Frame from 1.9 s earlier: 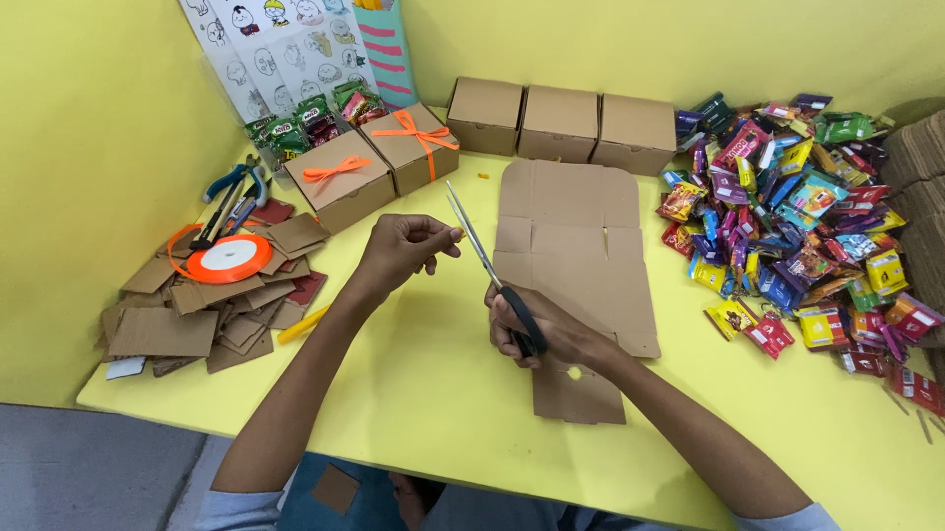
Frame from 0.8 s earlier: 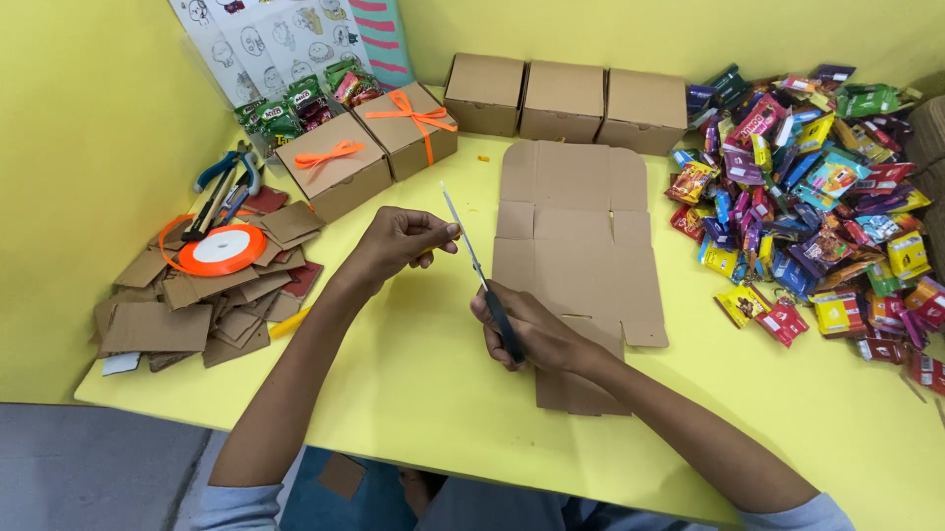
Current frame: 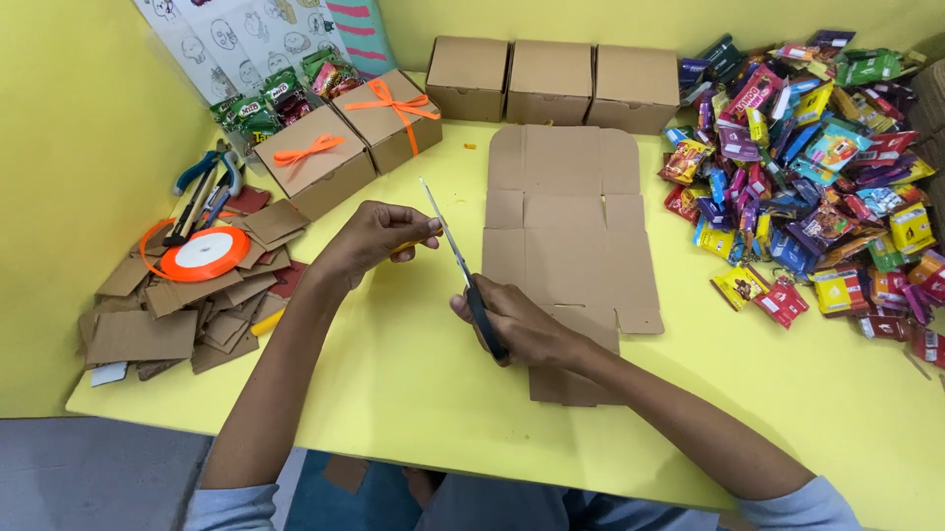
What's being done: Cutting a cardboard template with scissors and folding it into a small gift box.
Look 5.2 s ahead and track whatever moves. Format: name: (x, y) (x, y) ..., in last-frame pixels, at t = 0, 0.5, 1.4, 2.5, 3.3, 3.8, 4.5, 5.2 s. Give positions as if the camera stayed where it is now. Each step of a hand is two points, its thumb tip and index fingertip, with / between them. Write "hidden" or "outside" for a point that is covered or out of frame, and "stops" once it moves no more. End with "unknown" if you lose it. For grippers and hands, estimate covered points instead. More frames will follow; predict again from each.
black-handled scissors: (470, 282) (470, 280) (470, 277) (467, 278) (488, 261) (422, 274) (401, 281) (406, 279)
long yellow stick: (343, 283) (345, 282) (347, 283) (350, 279) (341, 254) (326, 242) stops
left hand: (438, 228)/(440, 231) (443, 234)/(446, 236) (443, 237)/(449, 237) (445, 235)/(450, 237) (419, 205)/(416, 188) (406, 190)/(412, 175) (409, 195)/(413, 181) (414, 191)/(417, 180)
right hand: (450, 295)/(466, 319) (450, 292)/(465, 314) (450, 290)/(465, 311) (442, 286)/(458, 306) (489, 292)/(501, 255) (424, 315)/(428, 282) (400, 299)/(406, 289) (477, 165)/(480, 152)

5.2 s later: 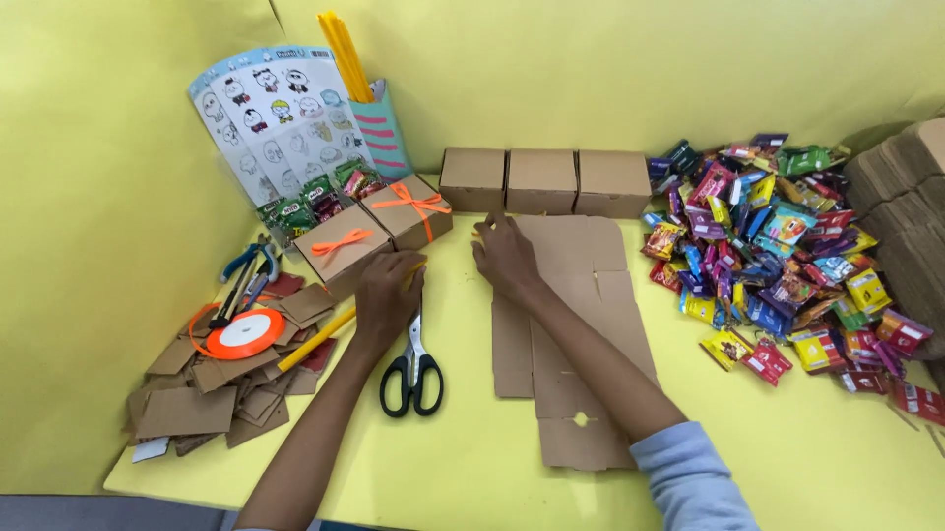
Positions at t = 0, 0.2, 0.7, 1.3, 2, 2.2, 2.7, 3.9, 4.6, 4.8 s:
left hand: (423, 269)/(426, 260) (432, 274)/(439, 266) (490, 332)/(493, 323) (487, 334)/(523, 320) (539, 362)/(537, 331) (540, 363)/(536, 334) (547, 363)/(540, 336) (531, 427)/(546, 364) (534, 365)/(535, 365) (531, 362)/(532, 362)
right hand: (477, 246)/(479, 234) (516, 260)/(515, 251) (636, 319)/(635, 318) (647, 324)/(633, 309) (622, 378)/(614, 341) (615, 370)/(616, 344) (605, 361)/(616, 345) (607, 357)/(617, 362) (609, 362)/(629, 359) (617, 354)/(616, 339)

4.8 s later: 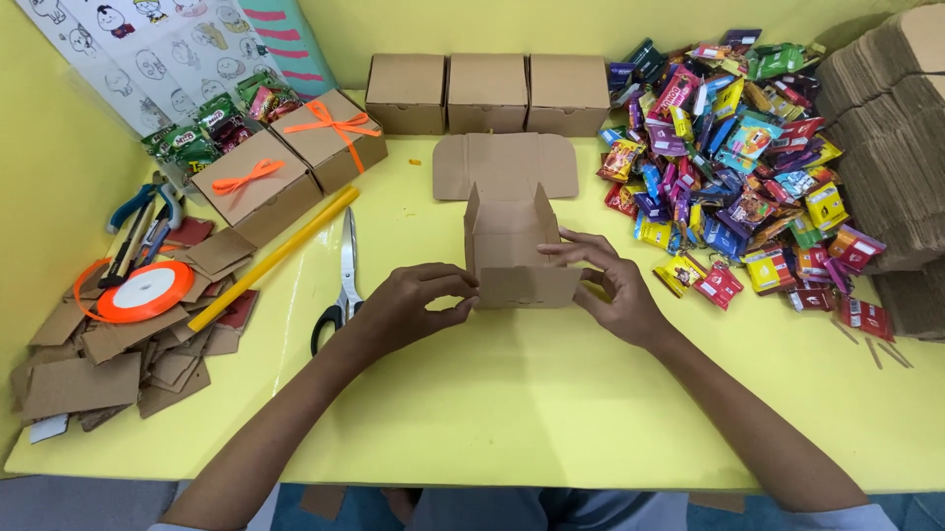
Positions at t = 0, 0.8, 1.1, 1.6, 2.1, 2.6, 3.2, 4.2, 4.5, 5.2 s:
left hand: (469, 302)/(470, 302) (470, 290)/(481, 280) (477, 302)/(489, 286) (476, 298)/(486, 290) (484, 301)/(494, 292) (486, 306)/(496, 291) (477, 275)/(455, 213) (500, 324)/(485, 232) (498, 312)/(469, 217) (499, 305)/(486, 229)
right hand: (562, 288)/(561, 272) (552, 290)/(552, 255) (545, 294)/(555, 251) (540, 299)/(547, 265) (536, 302)/(545, 286) (536, 301)/(546, 289) (523, 295)/(536, 239) (544, 323)/(549, 262) (547, 306)/(552, 266) (543, 303)/(541, 272)

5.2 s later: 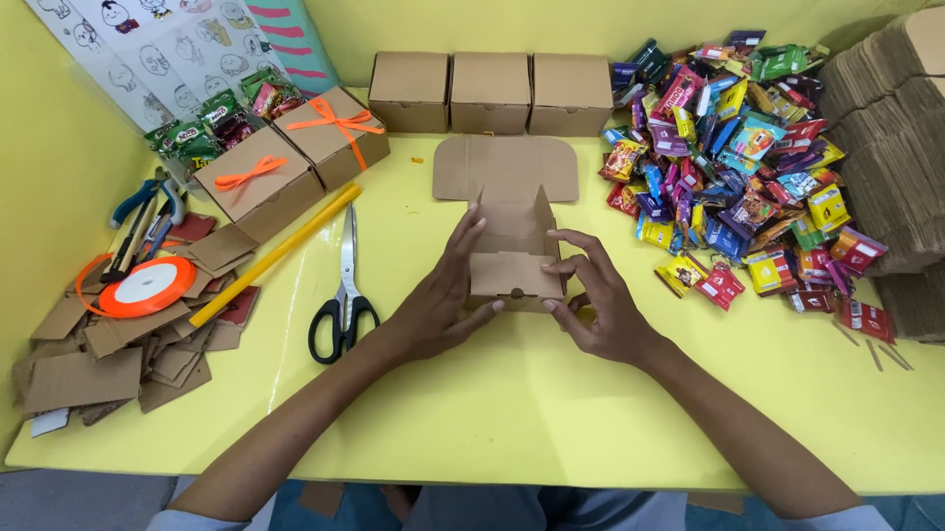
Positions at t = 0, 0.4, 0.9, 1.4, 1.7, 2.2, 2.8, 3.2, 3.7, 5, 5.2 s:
left hand: (503, 305)/(492, 228) (498, 313)/(487, 261) (497, 306)/(493, 234) (502, 305)/(481, 283) (503, 306)/(484, 293) (494, 310)/(493, 294) (496, 305)/(499, 230) (499, 308)/(465, 213) (503, 296)/(461, 210) (502, 222)/(496, 195) (499, 225)/(490, 195)
right hand: (548, 303)/(546, 273) (543, 307)/(549, 277) (539, 305)/(547, 274) (538, 302)/(542, 288) (540, 301)/(539, 296) (536, 301)/(536, 299) (543, 305)/(572, 231) (563, 290)/(582, 224) (555, 284)/(579, 229) (514, 208)/(502, 195) (505, 217)/(497, 214)

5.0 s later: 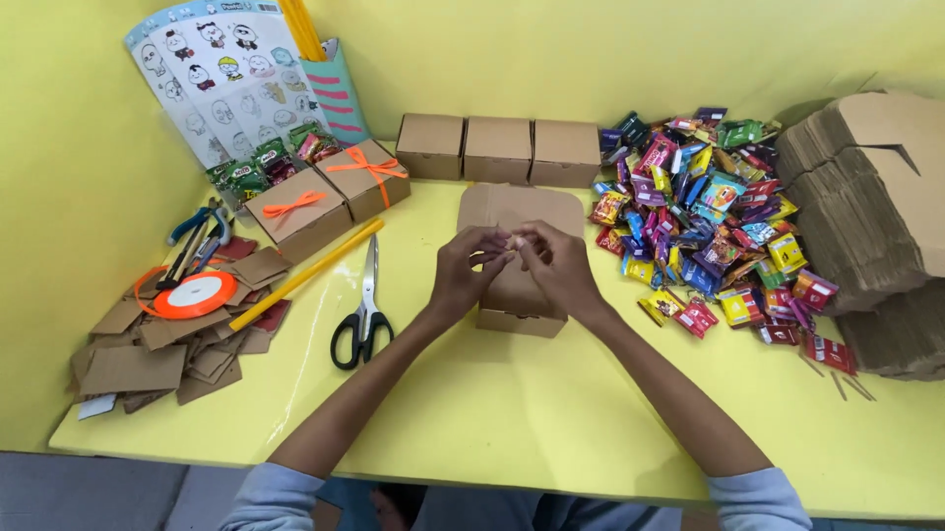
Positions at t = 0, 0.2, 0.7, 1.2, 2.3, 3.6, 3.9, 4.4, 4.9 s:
small yellow scrap: (512, 240) (506, 251) (509, 257) stops
left hand: (511, 256)/(507, 233) (508, 258)/(501, 233) (511, 259)/(503, 245) (511, 258)/(509, 253) (517, 264)/(519, 255) (518, 259)/(512, 256) (515, 255)/(512, 254) (516, 263)/(512, 261) (512, 267)/(503, 264)
right hand: (521, 244)/(511, 233) (514, 251)/(507, 249) (518, 259)/(512, 255) (522, 257)/(520, 253) (532, 251)/(530, 253) (525, 266)/(525, 260) stops

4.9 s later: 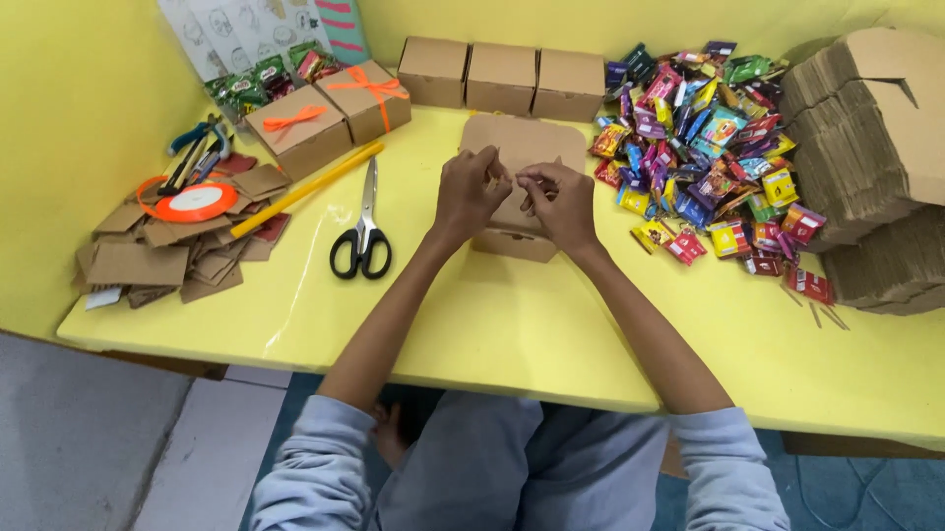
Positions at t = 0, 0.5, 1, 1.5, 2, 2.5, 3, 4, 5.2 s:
small yellow scrap: (506, 177) (510, 180) (514, 182) (526, 212) stops
left hand: (505, 183)/(497, 179) (502, 178)/(495, 167) (502, 179)/(504, 177) (519, 186)/(510, 199) (503, 275)/(509, 245) (491, 280)/(504, 273) (456, 235)/(458, 226) (457, 233)/(483, 232) (469, 245)/(480, 218)
right hand: (521, 179)/(520, 177) (528, 185)/(534, 180) (528, 180)/(530, 173) (580, 162)/(562, 161) (590, 202)/(586, 197) (547, 239)/(549, 229) (551, 231)/(548, 233) (540, 290)/(540, 235) (543, 236)/(543, 217)

